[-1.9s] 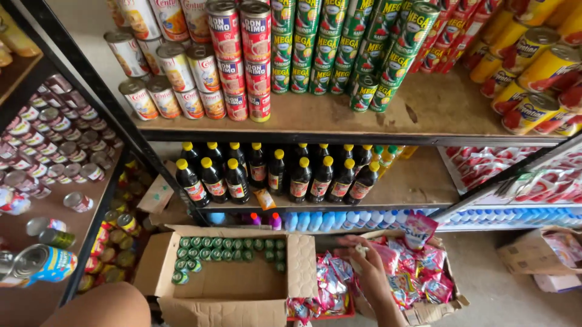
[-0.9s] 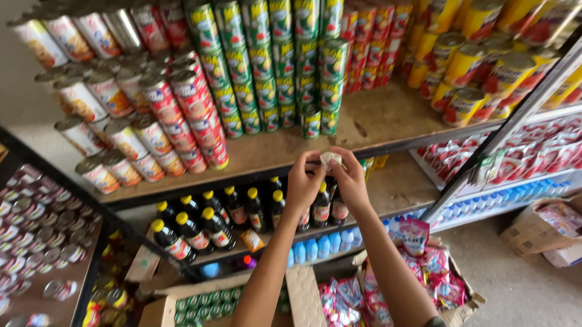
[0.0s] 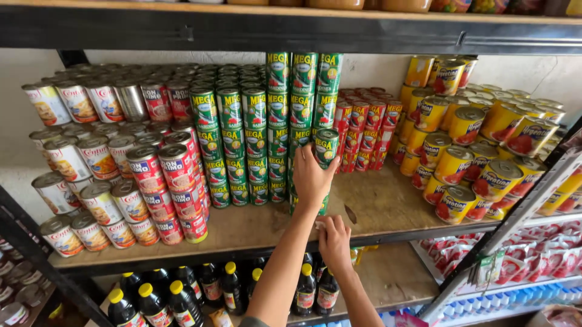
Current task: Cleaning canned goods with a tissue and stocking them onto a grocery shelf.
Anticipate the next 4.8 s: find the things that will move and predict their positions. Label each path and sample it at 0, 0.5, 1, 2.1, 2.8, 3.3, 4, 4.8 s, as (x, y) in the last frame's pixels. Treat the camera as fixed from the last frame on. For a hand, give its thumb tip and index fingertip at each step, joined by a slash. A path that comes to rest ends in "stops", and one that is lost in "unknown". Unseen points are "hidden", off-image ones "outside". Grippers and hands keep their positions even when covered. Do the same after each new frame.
green Mega sardines can: (325, 148) (322, 179) (260, 308) outside outside outside (231, 316) (231, 312)
crumpled white tissue: (319, 224) (302, 259) (272, 317) outside (224, 322) (223, 325) (221, 303) (221, 292)
left hand: (338, 159)/(313, 148) (330, 189)/(309, 165) (253, 304)/(251, 286) (207, 322)/(242, 316) (214, 324)/(231, 321) (209, 320)/(229, 318) (206, 299)/(226, 294) (212, 293)/(234, 285)
right hand: (322, 229)/(318, 223) (331, 225)/(330, 216) outside/(270, 325) outside outside outside outside/(212, 303) outside/(208, 299)

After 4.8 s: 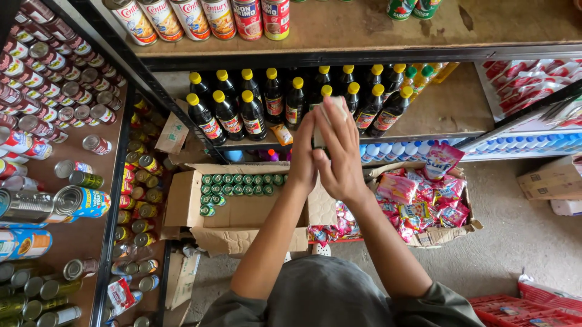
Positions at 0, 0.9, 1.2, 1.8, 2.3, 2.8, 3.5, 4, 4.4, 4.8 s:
green Mega sardines can: (318, 129) (318, 137) (316, 130) (313, 135) (317, 135) (310, 137) (314, 141) (317, 143) (317, 136) (321, 144)
crumpled white tissue: (331, 109) (334, 116) (325, 132) (326, 126) (330, 134) (315, 153) (328, 123) (333, 113) (329, 123) (334, 129)
left hand: (315, 108)/(332, 104) (310, 122)/(322, 117) (312, 114)/(317, 109) (306, 116)/(323, 114) (305, 114)/(320, 113) (298, 118)/(308, 113) (305, 121)/(320, 125) (305, 120)/(317, 121) (308, 121)/(319, 125) (310, 121)/(322, 124)
right hand: (314, 157)/(313, 114) (320, 156)/(319, 114) (321, 172)/(315, 131) (314, 167)/(312, 124) (318, 178)/(318, 136) (301, 195)/(299, 157) (315, 172)/(312, 128) (321, 163)/(322, 113) (312, 181)/(313, 130) (323, 173)/(320, 131)

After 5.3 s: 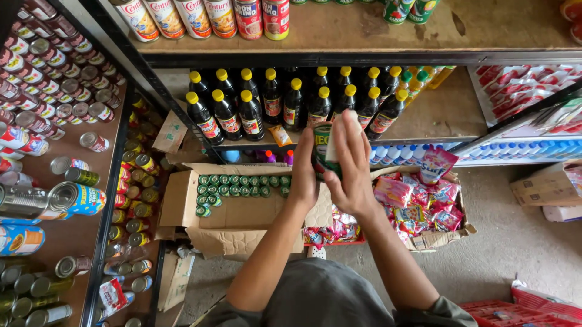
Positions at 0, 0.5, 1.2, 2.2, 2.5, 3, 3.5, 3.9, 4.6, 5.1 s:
green Mega sardines can: (325, 150) (322, 153) (321, 148) (314, 153) (308, 143) (325, 146) (319, 161) (323, 159) (321, 154) (328, 162)
crumpled white tissue: (336, 136) (332, 140) (328, 157) (330, 136) (324, 157) (326, 152) (334, 149) (336, 153) (339, 169) (363, 150)
left hand: (315, 129)/(328, 120) (313, 130)/(327, 132) (305, 134)/(315, 138) (302, 128)/(320, 125) (293, 129)/(296, 131) (307, 133)/(318, 130) (313, 138)/(324, 137) (305, 140)/(311, 141) (312, 133)/(317, 144) (352, 185)/(329, 142)
right hand: (326, 179)/(332, 129) (325, 182)/(324, 134) (313, 205)/(314, 161) (311, 189)/(313, 139) (310, 204)/(309, 162) (310, 197)/(308, 155) (320, 200)/(319, 154) (321, 202)/(319, 157) (321, 216)/(325, 171) (356, 157)/(360, 141)

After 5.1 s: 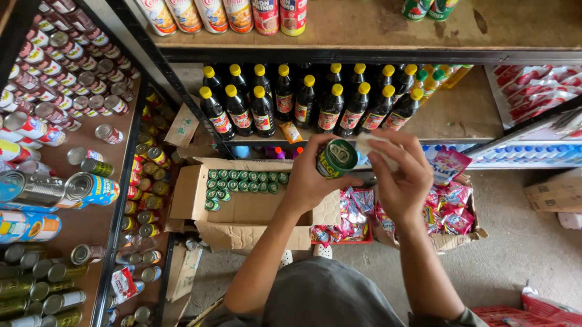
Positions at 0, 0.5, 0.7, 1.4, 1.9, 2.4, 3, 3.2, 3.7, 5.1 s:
green Mega sardines can: (336, 159) (339, 163) (337, 156) (324, 150) (327, 157) (322, 150) (325, 155) (319, 154) (312, 156) (309, 152)
crumpled white tissue: (373, 147) (345, 158) (349, 151) (333, 166) (334, 148) (338, 155) (337, 160) (335, 163) (327, 173) (321, 156)
left hand: (359, 183)/(338, 139) (351, 173)/(346, 142) (351, 164)/(344, 137) (328, 147)/(329, 133) (340, 147)/(330, 136) (325, 146)/(323, 133) (322, 154)/(326, 138) (319, 151)/(322, 137) (311, 160)/(315, 139) (299, 133)/(309, 141)
right hand: (365, 154)/(370, 138) (351, 154)/(340, 152) (355, 148)/(345, 151) (331, 162)/(325, 164) (340, 142)/(328, 148) (334, 152)/(321, 153) (330, 153)/(322, 154) (329, 154)/(323, 154) (324, 168)/(315, 161) (328, 162)/(320, 143)

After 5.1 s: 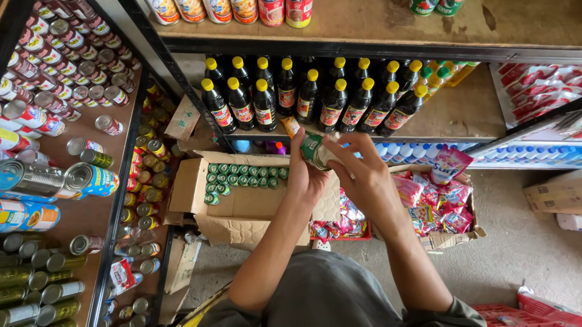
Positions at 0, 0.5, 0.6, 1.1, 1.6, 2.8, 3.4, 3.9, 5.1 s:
green Mega sardines can: (316, 150) (321, 147) (314, 144) (310, 141) (314, 151) (331, 155) (320, 151) (316, 146) (297, 147)
crumpled white tissue: (329, 154) (325, 161) (325, 161) (317, 161) (326, 151) (346, 162) (333, 160) (329, 145) (302, 154)
left hand: (306, 131)/(316, 139) (305, 126)/(319, 133) (299, 126)/(312, 132) (294, 125)/(308, 132) (300, 134)/(310, 138) (320, 131)/(334, 139) (309, 127)/(320, 135) (302, 124)/(316, 132) (280, 124)/(297, 131)
right hand: (336, 160)/(329, 142) (332, 162)/(325, 158) (329, 168)/(322, 156) (324, 161)/(311, 161) (333, 151)/(325, 152) (347, 163)/(342, 166) (331, 158)/(327, 163) (335, 147)/(328, 153) (309, 151)/(302, 157)

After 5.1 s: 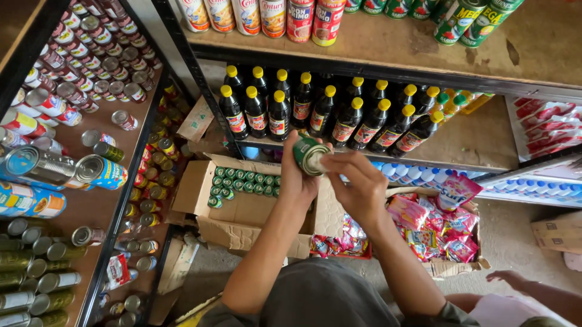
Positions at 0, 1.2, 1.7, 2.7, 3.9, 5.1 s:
green Mega sardines can: (311, 155) (305, 158) (321, 173) (291, 189) (291, 196) hidden
crumpled white tissue: (319, 163) (299, 188) (329, 160) (312, 187) (297, 213) (363, 146)
left hand: (296, 131)/(312, 139) (296, 142)/(305, 144) (314, 152)/(319, 152) (303, 191)/(284, 176) (292, 205)/(289, 189) (361, 147)/(369, 132)
right hand: (325, 160)/(319, 166) (311, 183)/(304, 189) (334, 165)/(325, 161) (312, 192)/(309, 185) (294, 201)/(293, 199) (373, 145)/(370, 124)

